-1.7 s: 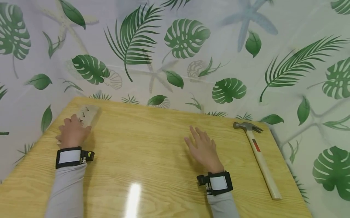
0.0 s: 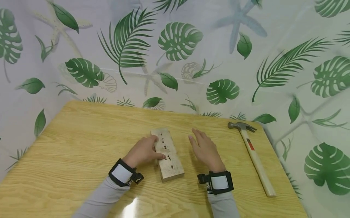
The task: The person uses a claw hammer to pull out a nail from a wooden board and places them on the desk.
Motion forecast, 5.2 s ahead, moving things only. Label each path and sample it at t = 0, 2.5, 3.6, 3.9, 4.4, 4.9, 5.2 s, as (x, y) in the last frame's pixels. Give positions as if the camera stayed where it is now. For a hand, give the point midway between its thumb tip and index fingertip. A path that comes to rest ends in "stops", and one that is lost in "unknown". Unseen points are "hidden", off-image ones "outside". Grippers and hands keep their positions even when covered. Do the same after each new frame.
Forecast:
claw hammer with wooden handle: (253, 153) (251, 150) (164, 139) (160, 142) (165, 137) (170, 135) (179, 143)
left hand: (169, 145) (168, 138) (180, 137) (176, 141) (172, 137) (176, 136) (183, 143)
right hand: (195, 131) (255, 165) (192, 148) (190, 151) (196, 127) (193, 122) (198, 127)

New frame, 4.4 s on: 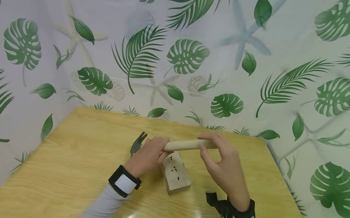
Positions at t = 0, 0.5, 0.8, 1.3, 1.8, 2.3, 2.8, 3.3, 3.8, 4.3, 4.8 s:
claw hammer with wooden handle: (171, 147) (176, 144) (184, 152) (205, 167) (214, 169) (202, 153) (183, 133) (178, 126) (181, 128) (189, 143) (198, 156)
left hand: (176, 147) (180, 146) (188, 153) (205, 162) (171, 146) (169, 151) stops
right hand: (202, 137) (199, 132) (204, 137) (227, 151) (225, 148) (205, 130) (181, 108) (174, 100) (179, 103) (191, 120) (206, 133)

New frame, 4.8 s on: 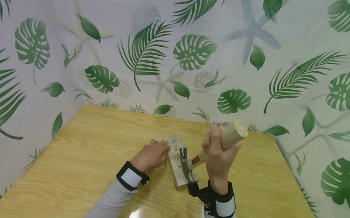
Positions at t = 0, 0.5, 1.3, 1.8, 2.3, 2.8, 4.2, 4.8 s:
claw hammer with wooden handle: (207, 153) (211, 154) (214, 155) (212, 153) (210, 152) (209, 152) (190, 125) (182, 115)
small dark nail: hidden hidden (180, 148) (159, 134) (132, 138) (131, 141) (130, 143) (130, 143)
left hand: (174, 146) (184, 150) (184, 146) (167, 135) (141, 138) (139, 140) (175, 141) (174, 141)
right hand: (214, 130) (222, 134) (230, 136) (225, 134) (222, 132) (219, 130) (189, 99) (179, 93)

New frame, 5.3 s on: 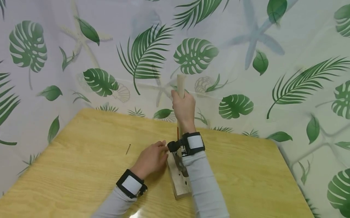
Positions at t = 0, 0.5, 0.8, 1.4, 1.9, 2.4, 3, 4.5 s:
claw hammer with wooden handle: (180, 121) (189, 131) (191, 137) (201, 152) (207, 155) (208, 155) stops
small dark nail: hidden hidden hidden hidden hidden (179, 152) (171, 145) (126, 145)
left hand: (174, 149) (175, 146) (175, 146) (175, 146) (175, 147) (182, 150) (178, 142) (135, 147)
right hand: (179, 97) (189, 108) (193, 114) (209, 130) (218, 136) (220, 136) (220, 137) (218, 134)

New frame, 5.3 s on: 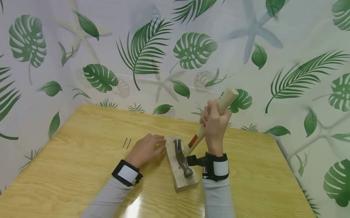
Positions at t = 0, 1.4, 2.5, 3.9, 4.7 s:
claw hammer with wooden handle: (202, 131) (178, 109) (188, 126) (204, 146) (201, 146)
small dark nail: hidden hidden hidden (174, 142) (162, 131)
left hand: (171, 140) (170, 141) (171, 141) (180, 142) (170, 131)
right hand: (213, 107) (176, 87) (193, 104) (217, 130) (212, 129)

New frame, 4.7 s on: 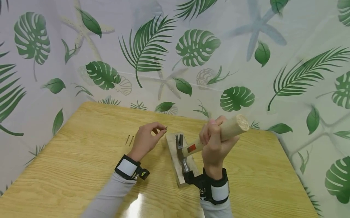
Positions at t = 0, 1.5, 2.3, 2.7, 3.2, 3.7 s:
wooden board: (179, 160) (179, 160) (186, 160) (186, 160) (187, 160) hidden
claw hammer with wooden handle: (204, 142) (207, 142) (239, 155) (251, 164) (246, 162) hidden
small dark nail: (165, 128) hidden (128, 140) stops
left hand: (172, 128) (143, 139) (181, 144) stops
right hand: (214, 125) (217, 123) (253, 127) (256, 133) (246, 128) unknown

